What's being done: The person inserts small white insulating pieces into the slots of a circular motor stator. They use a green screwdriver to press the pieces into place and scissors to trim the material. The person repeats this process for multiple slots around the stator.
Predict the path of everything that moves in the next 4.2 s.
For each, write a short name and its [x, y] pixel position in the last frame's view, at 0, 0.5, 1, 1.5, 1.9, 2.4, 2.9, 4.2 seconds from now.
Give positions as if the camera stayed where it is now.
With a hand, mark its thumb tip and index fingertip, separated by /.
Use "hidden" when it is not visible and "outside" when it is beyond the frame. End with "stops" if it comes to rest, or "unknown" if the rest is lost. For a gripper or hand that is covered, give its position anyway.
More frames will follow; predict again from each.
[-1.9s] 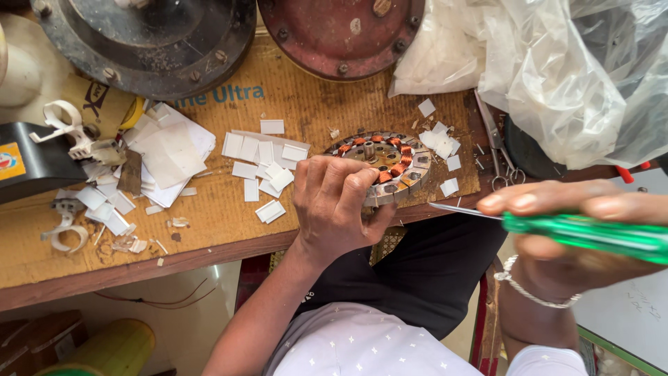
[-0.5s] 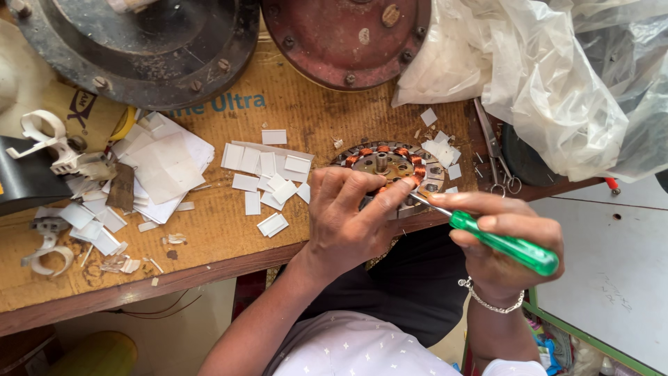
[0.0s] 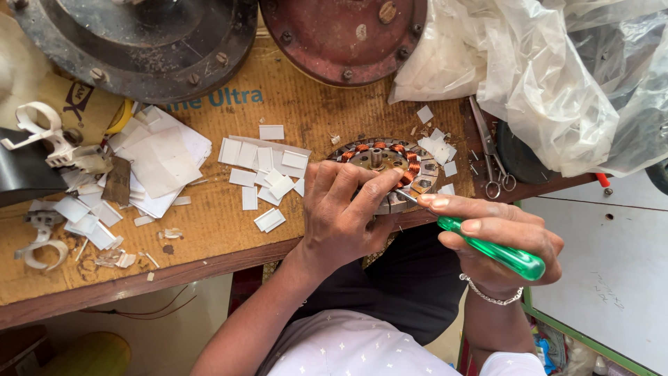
circular motor stator with copper coils: [380, 173] [378, 175] [381, 175] [392, 176] [390, 171] [391, 171] [391, 173] [415, 179]
green-handled screwdriver: [472, 237] [448, 231] [477, 218] [565, 224] [508, 210] [490, 198] [485, 212] [507, 228]
left hand: [392, 204]/[398, 171] [397, 209]/[395, 173] [392, 203]/[397, 175] [392, 204]/[393, 179] [388, 199]/[402, 178] [378, 201]/[407, 175] [380, 205]/[409, 175] [404, 211]/[420, 192]
right hand: [443, 235]/[475, 215] [422, 225]/[452, 202] [465, 223]/[484, 201] [567, 236]/[568, 208] [497, 216]/[506, 191] [470, 200]/[483, 173] [459, 211]/[473, 187] [498, 235]/[503, 208]

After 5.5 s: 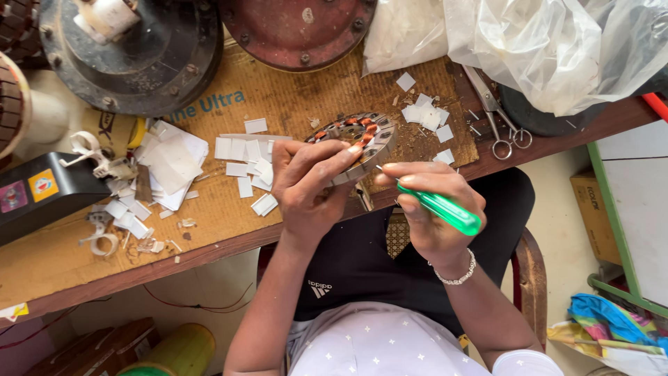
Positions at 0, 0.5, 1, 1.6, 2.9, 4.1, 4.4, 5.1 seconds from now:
green-handled screwdriver: [432, 203] [510, 193] [432, 180] [412, 174] [411, 175] [410, 170] [475, 173] [458, 162]
left hand: [361, 169]/[357, 149] [364, 171]/[349, 144] [356, 164]/[343, 145] [357, 191]/[348, 160] [351, 176]/[347, 152] [344, 172]/[340, 152] [347, 167]/[338, 149] [362, 176]/[343, 146]
right hand: [404, 202]/[410, 180] [513, 202]/[510, 169] [423, 193]/[425, 162] [388, 176]/[390, 161] [396, 177]/[389, 163] [407, 177]/[393, 160] [455, 173]/[458, 154] [454, 158]/[449, 153]

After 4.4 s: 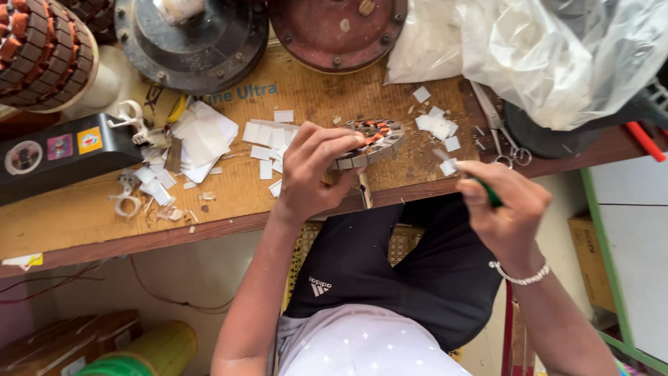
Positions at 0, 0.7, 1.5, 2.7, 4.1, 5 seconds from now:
circular motor stator with copper coils: [361, 142] [373, 149] [366, 144] [376, 144] [389, 138] [379, 117]
green-handled screwdriver: [472, 181] [459, 179] [536, 224] [518, 172] [528, 196] [437, 147]
left hand: [362, 163]/[358, 141] [373, 176]/[362, 143] [369, 179]/[365, 143] [386, 173]/[382, 143] [390, 166]/[391, 136] [386, 136]/[382, 96]
right hand: [455, 177]/[459, 164] [455, 174]/[451, 172] [556, 237]/[541, 217] [506, 171]/[591, 155] [546, 202]/[552, 189] [431, 159]/[434, 138]

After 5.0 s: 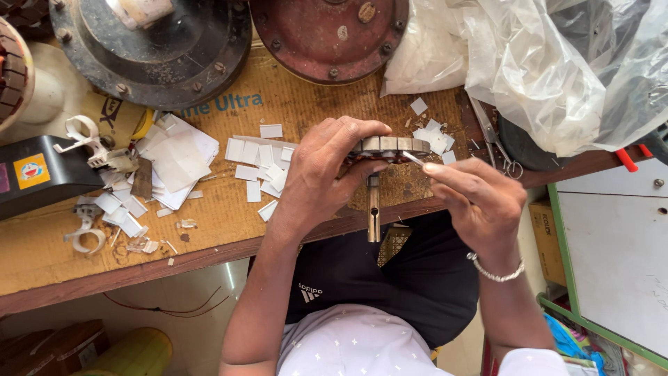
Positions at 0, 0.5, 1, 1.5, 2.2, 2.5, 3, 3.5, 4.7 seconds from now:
circular motor stator with copper coils: [380, 147] [371, 152] [369, 162] [365, 168] [366, 171] [368, 171] [369, 168] [370, 169] [376, 164]
green-handled screwdriver: [438, 172] [426, 171] [422, 184] [420, 189] [426, 196] [423, 200] [401, 204] [426, 191] [458, 237]
left hand: [386, 166]/[385, 126] [379, 168]/[372, 140] [382, 177]/[369, 151] [381, 182]/[371, 155] [380, 188]/[373, 160] [381, 186]/[373, 159] [382, 181]/[372, 158] [377, 183]/[368, 157] [365, 194]/[372, 164]
right hand: [432, 185]/[436, 164] [418, 178]/[416, 161] [427, 195]/[407, 173] [413, 198]/[407, 177] [420, 204]/[412, 183] [418, 206]/[412, 184] [409, 218]/[405, 193] [427, 198]/[417, 179] [450, 254]/[454, 223]

